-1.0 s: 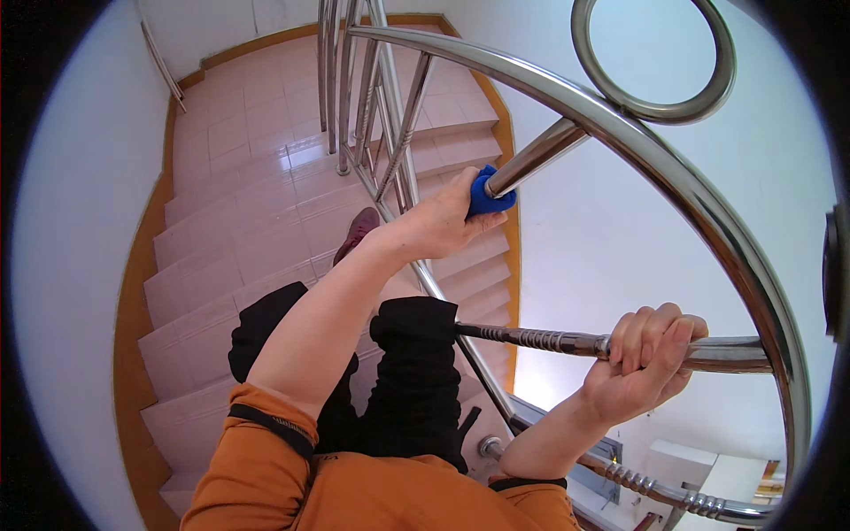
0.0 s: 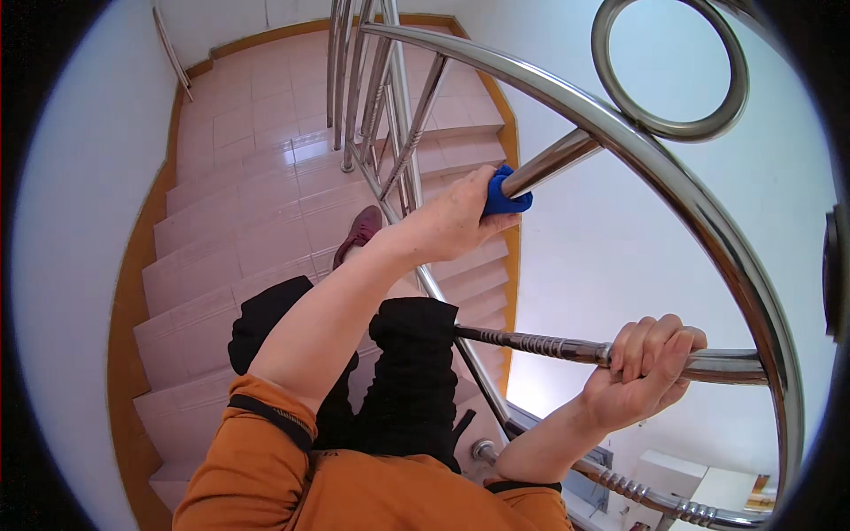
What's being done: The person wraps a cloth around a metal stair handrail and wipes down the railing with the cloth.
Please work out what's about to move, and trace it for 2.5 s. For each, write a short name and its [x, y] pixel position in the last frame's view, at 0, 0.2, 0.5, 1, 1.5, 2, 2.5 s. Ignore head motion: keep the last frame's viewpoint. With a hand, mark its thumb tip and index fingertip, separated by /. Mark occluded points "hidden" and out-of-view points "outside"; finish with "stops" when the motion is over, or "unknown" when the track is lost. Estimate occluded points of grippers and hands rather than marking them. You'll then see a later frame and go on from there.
left hand: [513, 220]/[502, 184] [505, 227]/[497, 192] [508, 224]/[497, 191] [513, 222]/[504, 179] [500, 227]/[493, 189] stops

